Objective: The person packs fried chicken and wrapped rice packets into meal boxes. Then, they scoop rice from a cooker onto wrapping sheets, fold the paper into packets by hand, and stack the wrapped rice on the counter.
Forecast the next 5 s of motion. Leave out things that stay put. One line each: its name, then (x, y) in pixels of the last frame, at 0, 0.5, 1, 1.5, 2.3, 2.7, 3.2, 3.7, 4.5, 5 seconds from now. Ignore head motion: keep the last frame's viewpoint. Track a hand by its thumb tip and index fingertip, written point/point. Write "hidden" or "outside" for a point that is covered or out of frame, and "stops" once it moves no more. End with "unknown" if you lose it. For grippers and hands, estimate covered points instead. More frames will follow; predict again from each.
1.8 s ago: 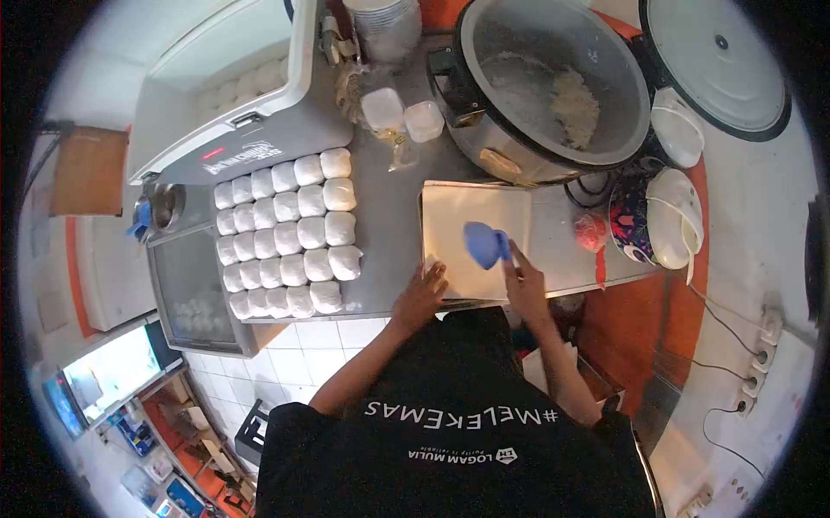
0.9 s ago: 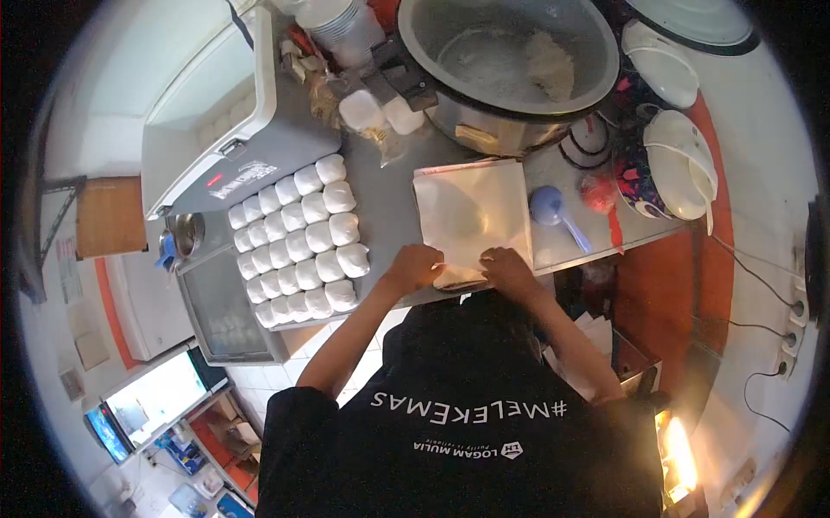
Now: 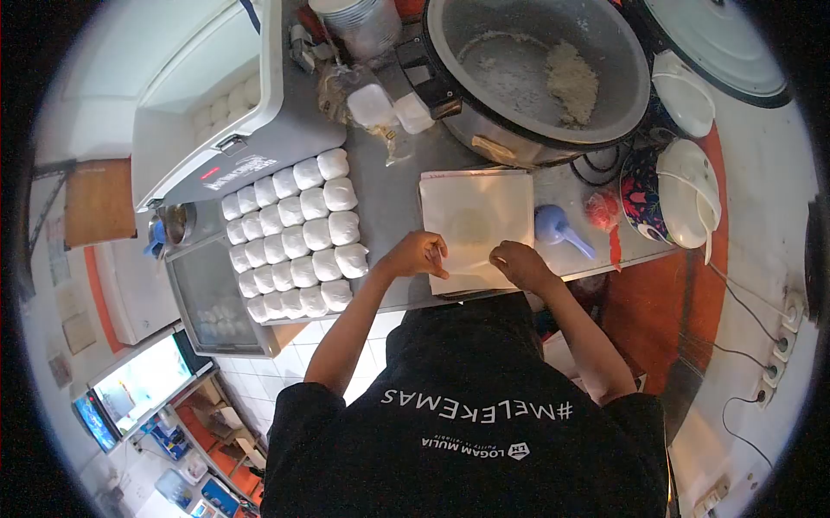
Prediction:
white paper rice wrapper: (476, 229) (479, 217) (476, 221) (477, 219) (476, 228) (470, 222) (471, 229) (471, 249) (364, 305) (367, 289)
left hand: (445, 270)/(440, 262) (441, 216)/(438, 209) (435, 236)/(422, 227) (440, 205)/(437, 190) (460, 249)/(466, 233) (447, 233)/(445, 214) (450, 243)/(451, 232) (456, 243)/(452, 227) (366, 283)/(372, 258) (367, 299)/(351, 285)
right hand: (497, 260)/(498, 257) (530, 223)/(529, 212) (481, 254)/(472, 218) (483, 255)/(464, 224) (492, 248)/(487, 225) (501, 232)/(498, 213) (492, 246)/(493, 237) (485, 246)/(476, 224) (371, 309)/(352, 281) (369, 294)/(377, 276)

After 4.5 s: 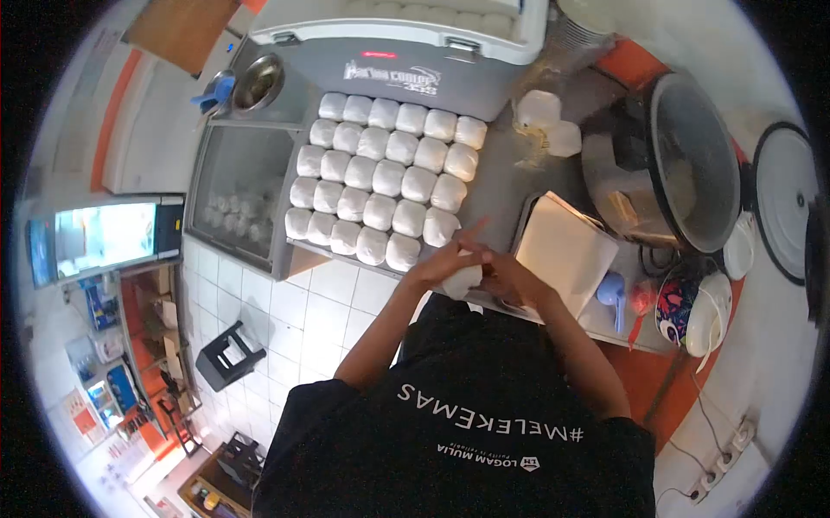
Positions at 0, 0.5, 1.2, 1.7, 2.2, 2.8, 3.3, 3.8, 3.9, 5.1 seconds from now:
blue plastic rice scoop: (612, 291) (612, 291) (614, 289) (716, 192) (654, 203) (661, 155) (653, 175) (666, 163) stops
white paper rice wrapper: (462, 277) (440, 262) (437, 254) stops
left hand: (490, 258)/(490, 237) (442, 272)/(431, 251) (474, 277)/(463, 234) (677, 160)/(663, 102) (673, 148)/(653, 96) (669, 142)/(651, 97) (673, 141)/(652, 100) (672, 142)/(652, 104) (670, 145)/(655, 111) (674, 144)/(651, 103)
right hand: (474, 284)/(465, 248) (440, 268)/(450, 255) (614, 310)/(630, 300) (736, 222)/(739, 196) (678, 210)/(676, 211) (680, 172)/(680, 169) (671, 204)/(666, 198) (682, 183)/(678, 175) (680, 179)/(679, 172) (674, 188)/(669, 194)

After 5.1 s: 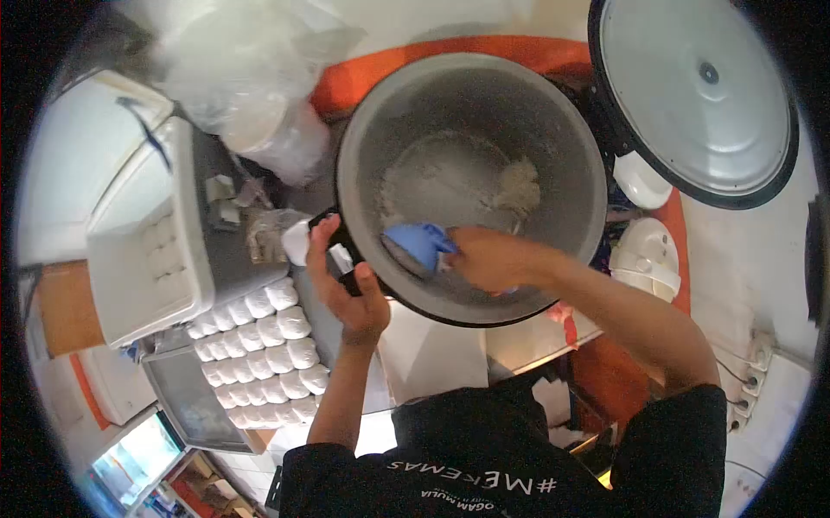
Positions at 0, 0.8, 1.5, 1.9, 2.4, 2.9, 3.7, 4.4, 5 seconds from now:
blue plastic rice scoop: (416, 246) (429, 336) (505, 322) stops
left hand: (368, 269)/(319, 228) (407, 406)/(410, 393) (401, 403)/(399, 401) (403, 400)/(399, 393) (403, 406)/(392, 403) (398, 378)/(397, 371) (390, 332)/(384, 326) (395, 327)/(393, 314) (422, 355)/(427, 345)
right hand: (452, 264)/(459, 262) (448, 371)/(447, 349) (493, 365)/(500, 347) (447, 399)/(446, 394) (443, 393)/(446, 388) (456, 375)/(460, 367) (428, 368)/(418, 346) (436, 371)/(419, 346) (440, 368)/(425, 348)

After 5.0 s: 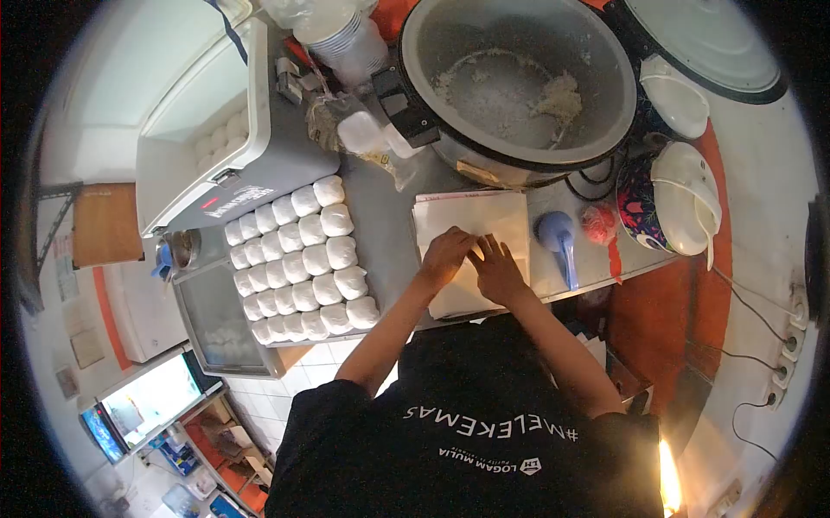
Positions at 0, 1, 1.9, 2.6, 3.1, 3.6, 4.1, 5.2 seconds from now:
white paper rice wrapper: (471, 249) (467, 240) (473, 247) (453, 271) (403, 298) (302, 288) (248, 274) (244, 237)
left hand: (466, 251)/(471, 240) (449, 242)/(442, 229) (456, 243)/(453, 234) (429, 279)/(431, 271) (408, 287)/(407, 253) (272, 273)/(286, 265) (236, 282)/(232, 262) (233, 235)/(224, 225)
right hand: (483, 270)/(469, 246) (499, 238)/(498, 221) (493, 240)/(492, 231) (453, 280)/(435, 254) (418, 310)/(386, 267) (291, 322)/(268, 276) (242, 296)/(226, 269) (230, 242)/(225, 228)

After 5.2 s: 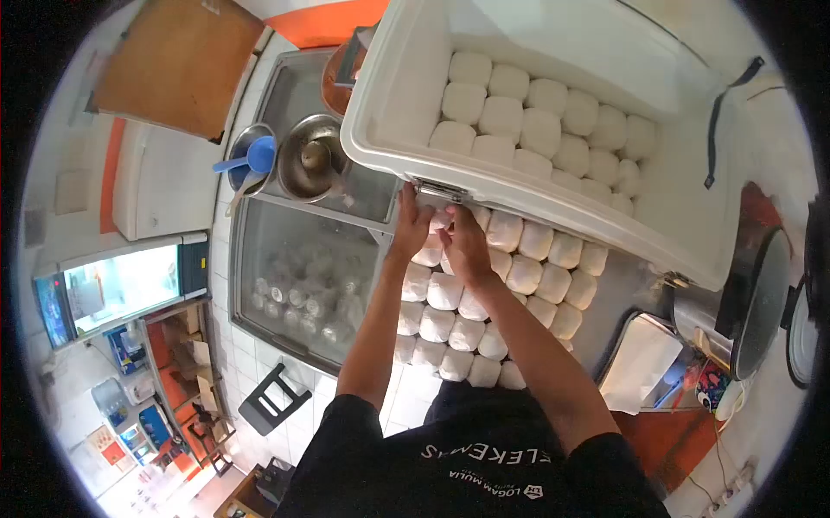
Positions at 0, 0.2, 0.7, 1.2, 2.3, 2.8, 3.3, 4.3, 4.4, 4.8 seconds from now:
blue plastic rice scoop: (673, 378) (673, 378) (673, 378) (685, 378) (725, 285) (740, 270) (732, 297) (743, 292) (728, 301) (743, 302)
left hand: (428, 210)/(410, 183) (428, 211)/(403, 180) (552, 335)/(571, 305) (686, 360)/(709, 332) (739, 341)/(765, 285) (737, 343)/(763, 283) unknown
right hand: (442, 230)/(450, 209) (475, 259)/(480, 237) (709, 398)/(709, 397) (687, 400)/(690, 392) (725, 316)/(723, 314) (747, 292)/(745, 284) (736, 312)/(730, 317) (743, 303)/(741, 306) (730, 310)/(727, 317) (740, 315)/(736, 328)

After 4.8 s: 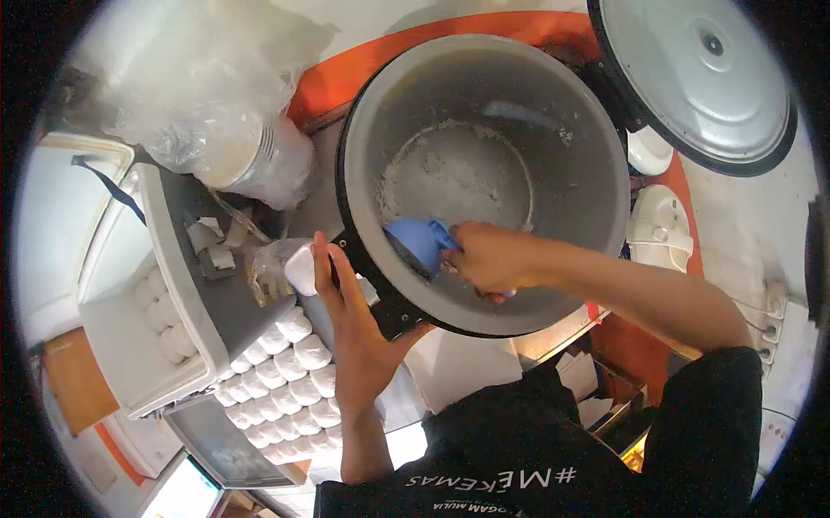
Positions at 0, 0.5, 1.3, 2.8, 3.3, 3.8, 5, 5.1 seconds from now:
blue plastic rice scoop: (418, 243) (454, 240) (447, 358) (531, 320) stops
left hand: (437, 318)/(330, 239) (438, 328)/(327, 256) (444, 410)/(442, 394) (429, 384)/(425, 376) (418, 367)/(407, 361) (427, 379)/(405, 367) (443, 388)/(446, 373) (435, 389)/(439, 375)
right hand: (439, 258)/(463, 272) (498, 240)/(490, 254) (484, 374)/(467, 359) (491, 368)/(490, 355) (457, 386)/(447, 367) (468, 381)/(444, 368) (471, 373)/(457, 360) (480, 365)/(466, 351)

